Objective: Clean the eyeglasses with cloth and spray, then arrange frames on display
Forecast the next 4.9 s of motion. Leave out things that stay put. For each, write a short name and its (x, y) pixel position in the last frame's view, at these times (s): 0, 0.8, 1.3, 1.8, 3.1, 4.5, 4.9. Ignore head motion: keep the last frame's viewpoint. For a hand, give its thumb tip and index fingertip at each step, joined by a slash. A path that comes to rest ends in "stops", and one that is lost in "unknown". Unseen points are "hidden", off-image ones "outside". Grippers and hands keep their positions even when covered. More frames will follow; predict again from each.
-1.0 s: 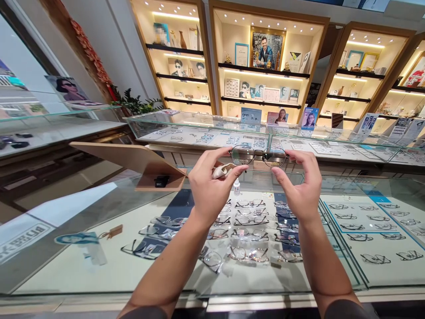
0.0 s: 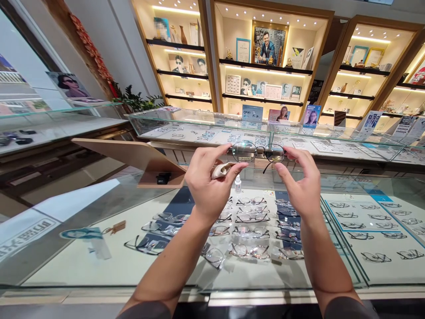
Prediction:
left hand: (248, 162)/(234, 144) (246, 160)/(233, 144) (246, 159)/(234, 144) (246, 160)/(233, 146) (245, 160)/(233, 145) (246, 157)/(235, 140) (251, 162)/(232, 135)

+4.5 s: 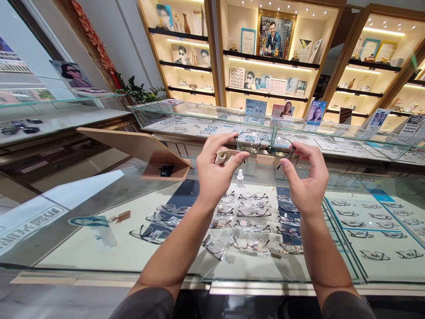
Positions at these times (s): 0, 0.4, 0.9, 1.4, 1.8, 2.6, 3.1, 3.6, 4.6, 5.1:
thin dark round-rimmed eyeglasses: (265, 144) (262, 145) (259, 144) (262, 149) (262, 149) (258, 153) (262, 159) (219, 217) (188, 186) (186, 191)
cream cleaning cloth: (222, 158) (228, 160) (224, 166) (227, 166) (229, 164) (223, 166) (224, 158) (209, 245) (120, 224) (108, 227)
left hand: (250, 152)/(239, 134) (255, 157)/(236, 129) (250, 153)/(228, 134) (251, 156)/(233, 136) (251, 155)/(233, 133) (252, 157)/(228, 137) (248, 153)/(243, 143) (228, 206)/(230, 216) (130, 221)/(125, 220) (110, 221)/(80, 220)
right hand: (283, 158)/(287, 144) (276, 164)/(282, 146) (287, 156)/(288, 140) (292, 153)/(288, 149) (293, 152)/(285, 150) (286, 153)/(281, 156) (268, 174)/(265, 150) (221, 219)/(215, 215) (194, 188)/(195, 183) (195, 181)/(197, 184)

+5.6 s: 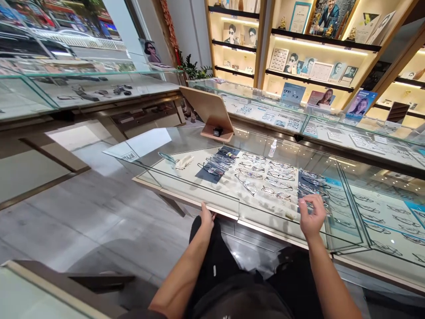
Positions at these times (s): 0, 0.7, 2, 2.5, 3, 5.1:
thin dark round-rimmed eyeglasses: (228, 152) (228, 152) (228, 151) (227, 152) (215, 188) (225, 155)
thin metal eyeglasses: (222, 159) (222, 159) (222, 159) (223, 159) (214, 190) (222, 159)
empty white drawer: (186, 198) (187, 213) (194, 227) stops
right hand: (302, 197)/(300, 203) (334, 227)/(329, 234) (316, 207)/(315, 212) (319, 208)/(317, 213) (321, 208)/(321, 214) unknown

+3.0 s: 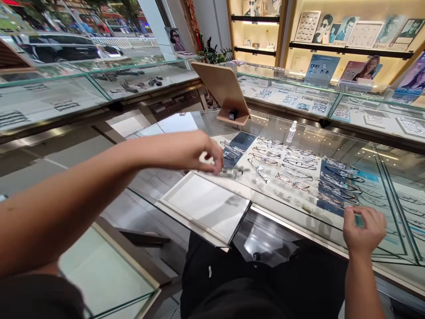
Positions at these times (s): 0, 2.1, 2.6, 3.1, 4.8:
thin dark round-rimmed eyeglasses: (229, 172) (242, 142) (242, 140) stops
thin metal eyeglasses: (226, 174) (239, 146) stops
dark-templed eyeglasses with tag: (230, 151) (230, 151) (230, 151) (230, 151) (225, 172)
black-framed eyeglasses with tag: (226, 159) (226, 159) (226, 159) (226, 159) (222, 177)
left hand: (206, 164)/(206, 161) (243, 149)/(243, 146) (241, 147)/(240, 147) (235, 182)/(229, 181) (217, 175)/(217, 179)

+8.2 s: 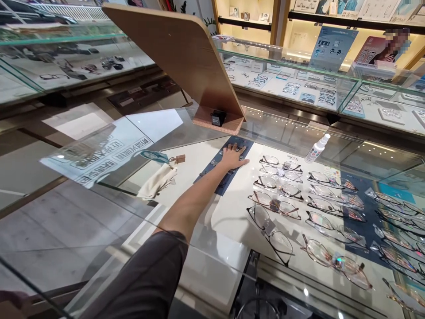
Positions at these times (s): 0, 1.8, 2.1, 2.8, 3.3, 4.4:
black-framed eyeglasses with tag: (221, 172) (222, 172) (212, 178) stops
dark thin-framed eyeglasses: (397, 204) (397, 204) (397, 204) (397, 204) (397, 204) (360, 184)
white drawer with small packets: (333, 317) (333, 317) (333, 317) (333, 317) outside outside
left hand: (248, 159)/(244, 146) (246, 157)/(244, 147) (239, 163)/(239, 163) (225, 252)/(205, 253) (264, 259)/(251, 242) outside/(241, 303)

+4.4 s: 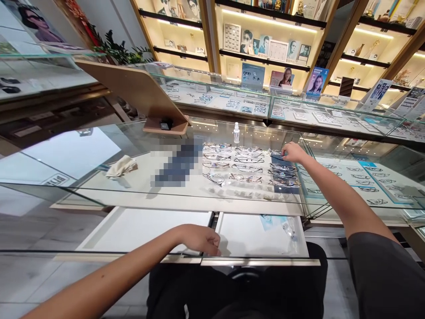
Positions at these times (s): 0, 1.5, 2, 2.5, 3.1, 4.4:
dark thin-framed eyeglasses: (279, 155) hidden (282, 163) stops
left hand: (220, 258)/(207, 252) (216, 254)/(212, 245) (211, 260)/(232, 232) (208, 270)/(229, 237) (210, 263)/(233, 231) (213, 250)/(238, 220)

